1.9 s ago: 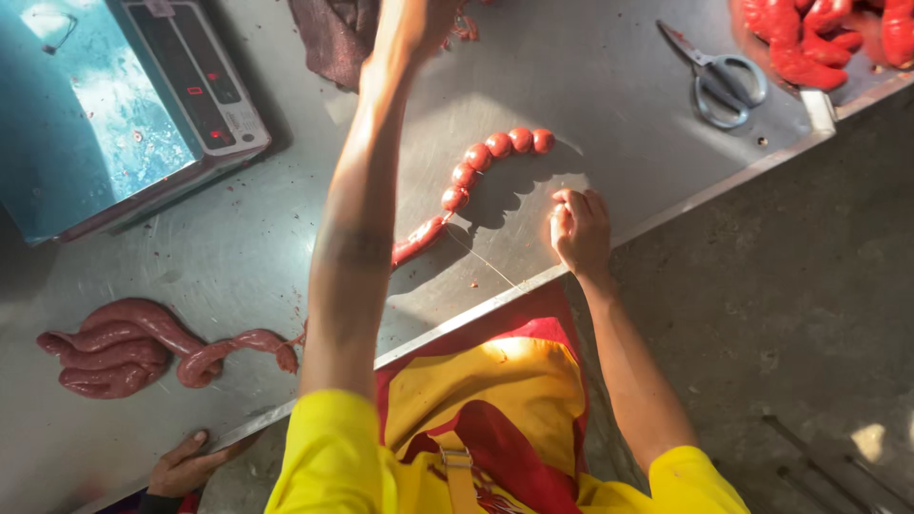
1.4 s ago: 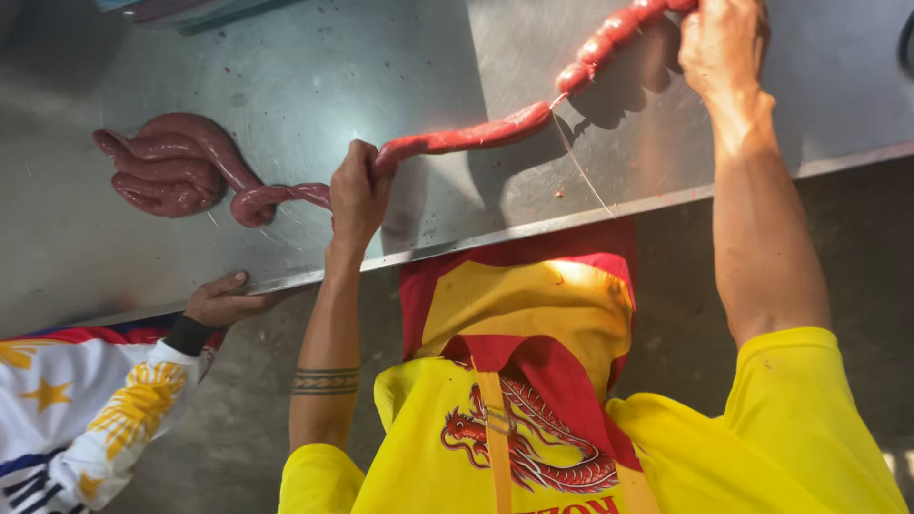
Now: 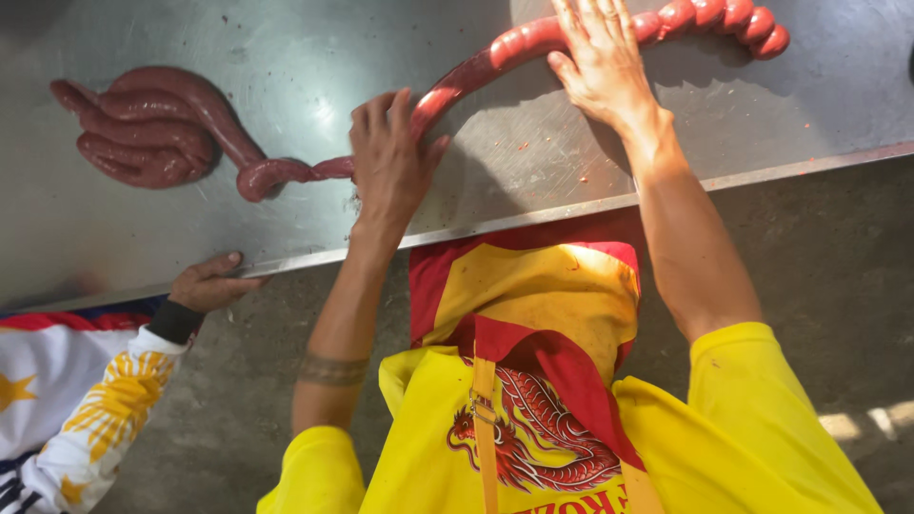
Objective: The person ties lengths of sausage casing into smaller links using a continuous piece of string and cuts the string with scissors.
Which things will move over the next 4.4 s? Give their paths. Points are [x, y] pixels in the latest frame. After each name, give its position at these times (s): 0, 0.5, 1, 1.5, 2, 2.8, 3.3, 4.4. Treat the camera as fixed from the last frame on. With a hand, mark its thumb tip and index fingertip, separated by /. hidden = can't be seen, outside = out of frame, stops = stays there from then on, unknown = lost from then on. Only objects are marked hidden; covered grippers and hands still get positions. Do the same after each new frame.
red sausage tied into links: [578, 31] [604, 51] [595, 53] [582, 68] [567, 53] [580, 57] [581, 54] [585, 50]
thin pale string: [639, 170] [679, 172] [712, 174] [766, 179] [579, 155] [684, 186] [700, 137] [701, 248]
left hand: [442, 145]/[409, 96] [485, 102]/[466, 94] [569, 84]/[600, 71] [560, 89]/[610, 27] [556, 60]/[558, 45] [544, 71]/[559, 5] [560, 80]/[589, 71] [551, 82]/[583, 72]
right hand: [548, 52]/outside [591, 69]/[616, 39] [798, 232]/[836, 227] [899, 256]/outside [538, 239]/[593, 179] [748, 141]/[774, 129] [703, 310]/[733, 276] [823, 405]/[850, 409]

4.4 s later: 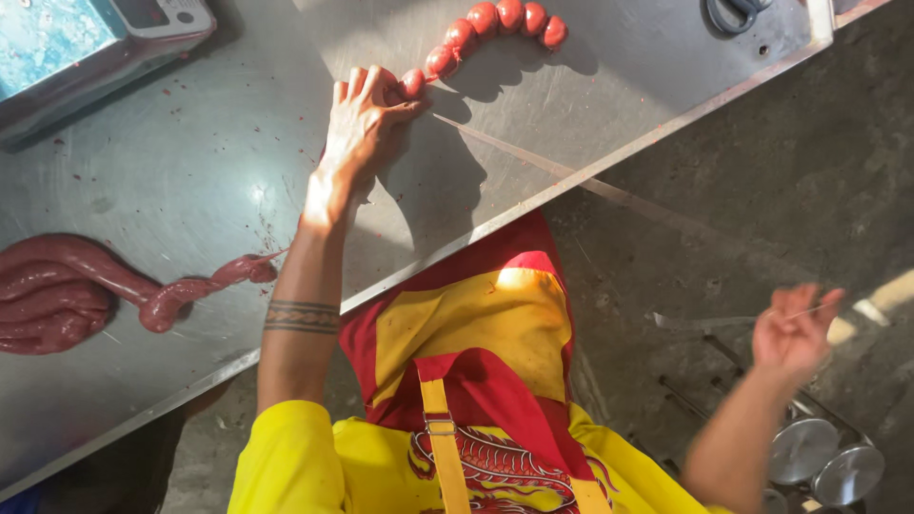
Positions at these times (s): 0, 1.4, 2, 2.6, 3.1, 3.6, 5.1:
red sausage tied into links: [428, 71] [428, 68] [419, 80] [413, 75] [408, 76] [410, 95] [400, 91]
thin pale string: [628, 200] [509, 247] [563, 247] [560, 102] [530, 214] [472, 165] [518, 173]
left hand: [406, 118]/[429, 98] [392, 111]/[379, 99] [382, 105]/[391, 101] [376, 133]/[319, 62] [363, 112]/[345, 103] [391, 123]/[365, 70] [344, 217]/[307, 187]
right hand: [803, 303]/[829, 298] [616, 277]/[605, 262] [660, 366]/[652, 352] [611, 54]/[620, 4] [635, 311]/[618, 298] [429, 86]/[416, 46] [761, 180]/[776, 155]

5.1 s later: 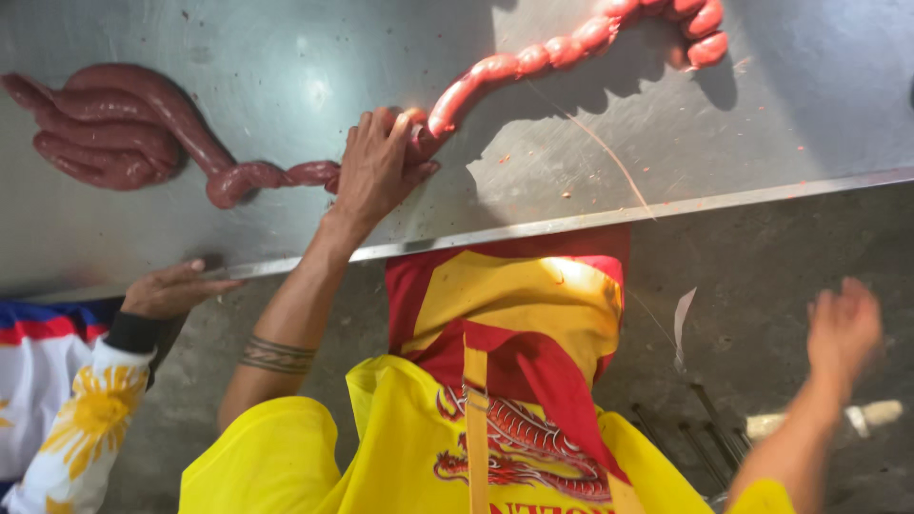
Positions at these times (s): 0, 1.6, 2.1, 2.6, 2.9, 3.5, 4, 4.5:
red sausage tied into links: [557, 53] [571, 51] [557, 43] [536, 24] [538, 27] [540, 54] [542, 73] [557, 36]
thin pale string: [628, 183] [615, 256] [687, 125] [569, 208] [626, 267] [600, 149] [562, 199] [543, 151]
left hand: [436, 152]/[421, 105] [500, 84]/[516, 78] [489, 77]/outside [471, 52]/[460, 30] [475, 80]/[494, 74] [456, 68]/[445, 16] [469, 85]/[467, 31] [497, 79]/[535, 67]
right hand: [821, 289]/[845, 272] [718, 388]/[704, 378] [805, 78]/[820, 83] [641, 322]/[637, 293] [732, 391]/[734, 374] [471, 97]/[474, 32] [501, 116]/[530, 94] [572, 171]/[584, 143]

